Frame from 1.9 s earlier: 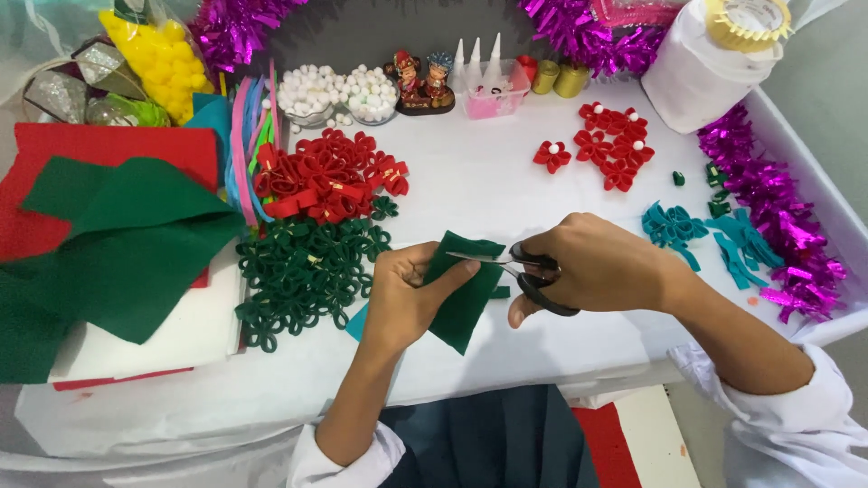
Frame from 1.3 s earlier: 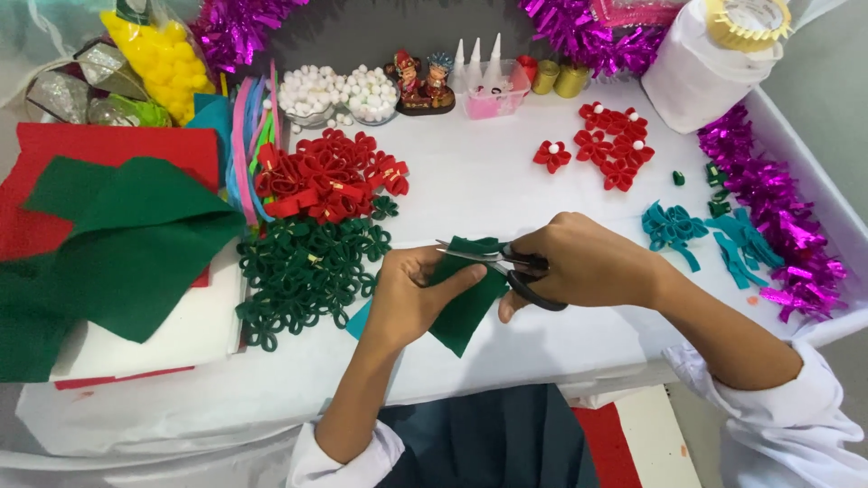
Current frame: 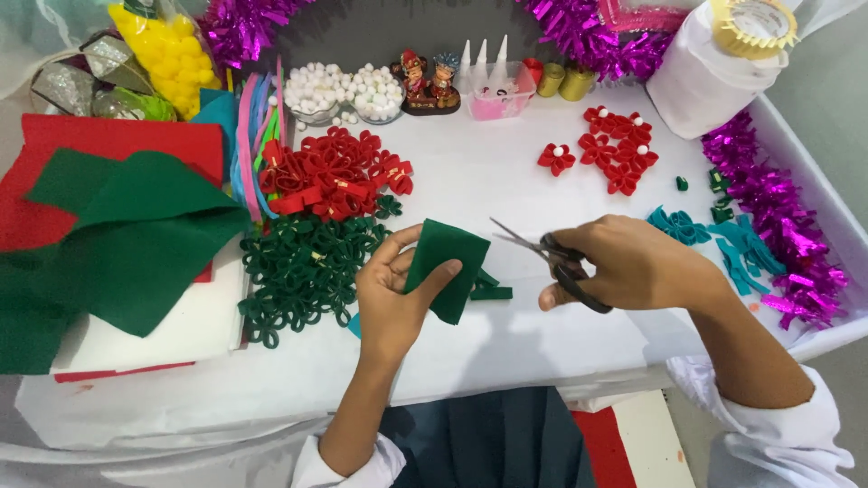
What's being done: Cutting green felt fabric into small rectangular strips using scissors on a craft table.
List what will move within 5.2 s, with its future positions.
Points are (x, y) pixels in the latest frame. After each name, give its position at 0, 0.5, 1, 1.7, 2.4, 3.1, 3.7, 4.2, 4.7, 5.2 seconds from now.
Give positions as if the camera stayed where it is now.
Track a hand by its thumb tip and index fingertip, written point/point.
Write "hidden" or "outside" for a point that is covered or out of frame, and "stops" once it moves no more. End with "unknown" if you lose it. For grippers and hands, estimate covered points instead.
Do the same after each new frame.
black-handled scissors: (551, 256) (536, 270) (536, 268) (535, 264) (525, 267) (521, 268) (512, 265) (532, 236) (546, 250) (543, 260)
small green felt piece: (448, 268) (455, 272) (454, 272) (449, 265) (458, 276) (465, 283) (462, 283) (467, 267) (447, 256) (459, 260)
left hand: (459, 267)/(435, 230) (469, 264)/(453, 241) (466, 263)/(449, 240) (458, 248)/(451, 237) (477, 258)/(465, 249) (469, 256)/(470, 261) (463, 254)/(466, 258) (470, 252)/(469, 248) (471, 262)/(468, 261) (479, 266)/(480, 255)
right hand: (536, 305)/(574, 286) (538, 310)/(566, 297) (550, 303)/(563, 295) (552, 295)/(562, 290) (536, 297)/(554, 293) (521, 307)/(552, 290) (506, 290)/(535, 290) (498, 260)/(496, 250) (524, 295)/(557, 274) (536, 321)/(599, 269)

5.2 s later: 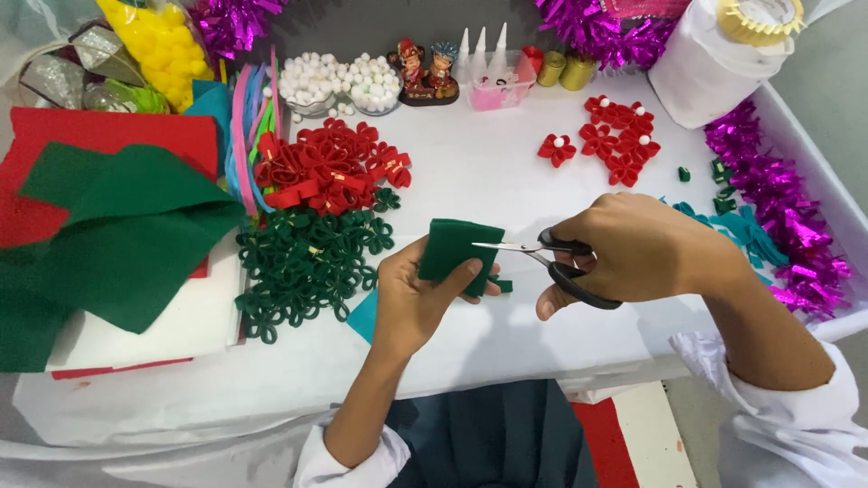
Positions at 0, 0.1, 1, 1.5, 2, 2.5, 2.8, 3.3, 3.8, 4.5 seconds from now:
black-handled scissors: (545, 253) (544, 254) (539, 253) (539, 265) (529, 271) (527, 267) (525, 267) (522, 271) (534, 249) (548, 251)
small green felt piece: (460, 253) (461, 254) (460, 254) (463, 268) (468, 280) (478, 273) (476, 276) (481, 288) (477, 275) (465, 253)
left hand: (480, 260)/(481, 248) (480, 260)/(483, 248) (481, 261)/(484, 247) (497, 254)/(490, 262) (499, 267)/(494, 269) (468, 260)/(467, 244) (466, 257)/(464, 247) (475, 267)/(473, 257) (467, 254)/(465, 245) (467, 259)/(462, 265)
right hand: (538, 315)/(602, 262) (538, 317)/(603, 260) (536, 311)/(601, 265) (553, 295)/(570, 290) (540, 302)/(563, 297) (536, 300)/(559, 291) (525, 301)/(550, 290) (515, 314)/(559, 297) (509, 295)/(513, 270) (530, 306)/(561, 270)

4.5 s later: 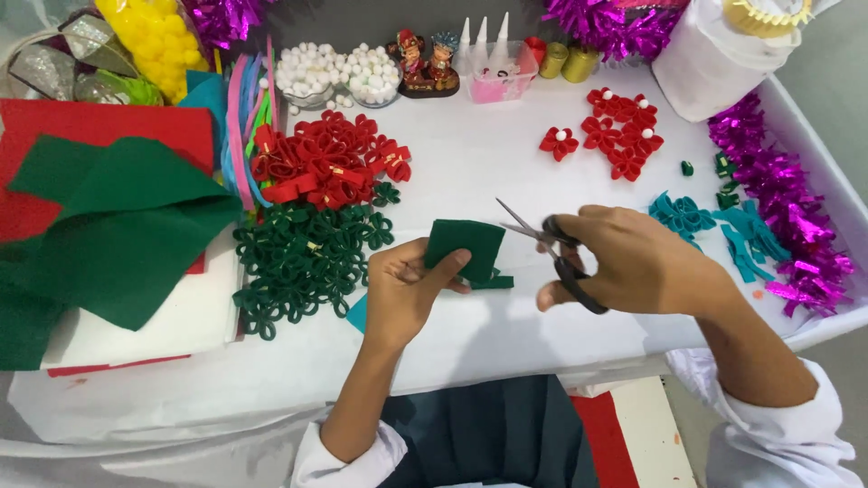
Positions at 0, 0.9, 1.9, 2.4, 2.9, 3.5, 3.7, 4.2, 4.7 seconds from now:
black-handled scissors: (549, 247) (541, 263) (535, 268) (534, 261) (525, 264) (520, 260) (527, 243) (551, 255) (558, 275)
small green felt piece: (465, 249) (470, 257) (480, 267) (478, 259) (481, 271) (482, 273) (478, 265) (471, 253) (487, 268)
left hand: (468, 255)/(463, 261) (473, 263)/(472, 264) (495, 263)/(489, 255) (470, 253)/(469, 251) (475, 264)/(474, 261) (477, 257)/(477, 256) (471, 253)/(472, 247) (465, 259)/(450, 265) (484, 275)/(452, 297)
right hand: (531, 302)/(563, 266) (541, 313)/(586, 283) (542, 307)/(565, 294) (547, 292)/(566, 283) (534, 296)/(561, 287) (522, 285)/(550, 280) (508, 281)/(516, 268) (538, 307)/(573, 275) (550, 332)/(598, 289)

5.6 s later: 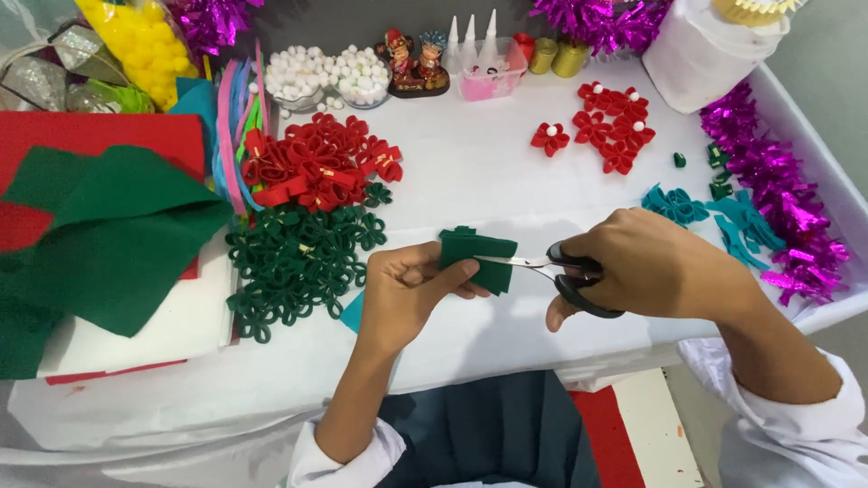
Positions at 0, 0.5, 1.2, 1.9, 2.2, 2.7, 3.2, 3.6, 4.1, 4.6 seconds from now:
black-handled scissors: (549, 268) (544, 269) (532, 274) (530, 247) (515, 242) (530, 241) (503, 297) (483, 318) (474, 304) (466, 298)
small green felt piece: (479, 262) (479, 266) (489, 280) (476, 267) (471, 262) (471, 247) (449, 238) (466, 237) (466, 223) (454, 220)
left hand: (476, 266)/(468, 281) (477, 271)/(476, 275) (473, 277)/(474, 281) (468, 263)/(470, 265) (474, 252)/(476, 232) (459, 247)/(459, 243) (432, 237)/(433, 232) (450, 237)/(460, 232) (462, 243)/(456, 211) (450, 241)/(440, 206)
right hand: (560, 290)/(607, 287) (561, 284)/(597, 287) (550, 305)/(575, 303) (511, 287)/(520, 273) (487, 270)/(490, 265) (487, 259)/(489, 252) (467, 312)/(468, 289) (453, 327)/(452, 329) (444, 308)/(445, 319) (432, 300)/(445, 320)

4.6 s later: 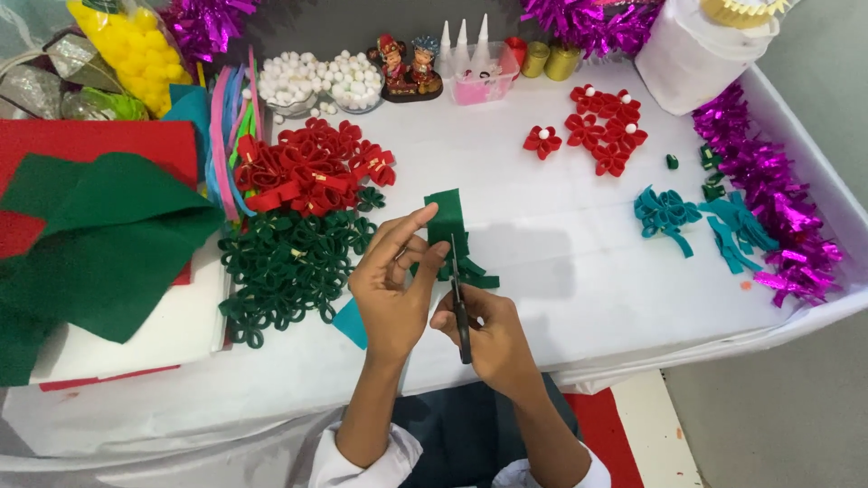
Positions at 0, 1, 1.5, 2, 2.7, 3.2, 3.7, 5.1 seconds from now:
black-handled scissors: (458, 301) (458, 292) (456, 290) (462, 291) (469, 281) (473, 276) (502, 257) (459, 306)
small green felt piece: (445, 224) (443, 222) (443, 228) (451, 234) (455, 237) (452, 243) (447, 244) (443, 237)
left hand: (441, 244)/(430, 210) (439, 245)/(425, 208) (441, 250)/(426, 214) (449, 260)/(436, 223) (456, 262)/(446, 230) (445, 257)/(444, 230) (445, 260)/(435, 228) (439, 258)/(433, 221)
right hand: (424, 303)/(438, 323) (426, 303)/(443, 324) (421, 306)/(442, 322) (423, 304)/(444, 326) (436, 296)/(458, 320) (438, 281)/(459, 311) (456, 263)/(458, 268) (425, 320)/(440, 329)

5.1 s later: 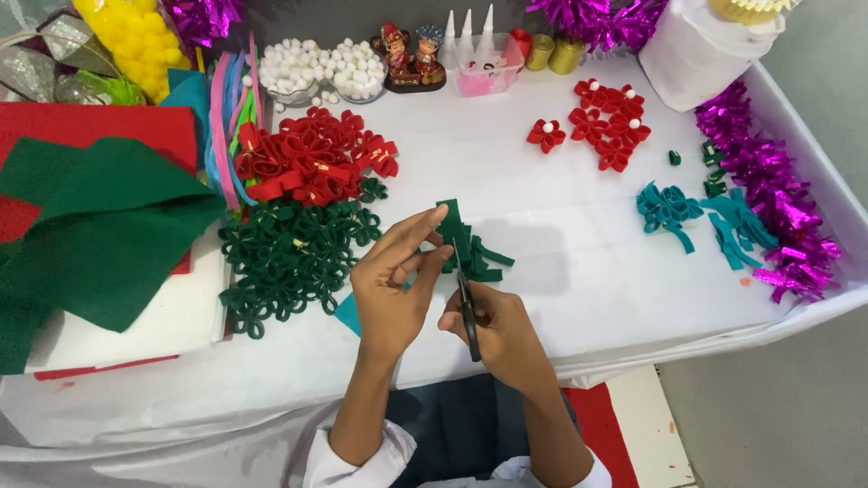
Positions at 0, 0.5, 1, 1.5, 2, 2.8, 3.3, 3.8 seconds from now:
black-handled scissors: (465, 298) (470, 298) (471, 292) (473, 288) (471, 286) (483, 282) (494, 277) (554, 266)
small green felt piece: (452, 228) (455, 227) (456, 225) (460, 228) (460, 231) (473, 238) (460, 243) hidden
left hand: (447, 249)/(442, 211) (451, 248)/(446, 211) (452, 249)/(448, 210) (457, 250)/(451, 213) (458, 255)/(453, 217) (473, 261)/(471, 221) (445, 254)/(458, 226) (487, 275)/(457, 217)
right hand: (431, 311)/(445, 320) (438, 305)/(452, 321) (441, 307)/(462, 328) (439, 301)/(460, 322) (437, 298)/(458, 315) (451, 290)/(469, 311) (476, 293)/(498, 314) (544, 296)/(563, 268)

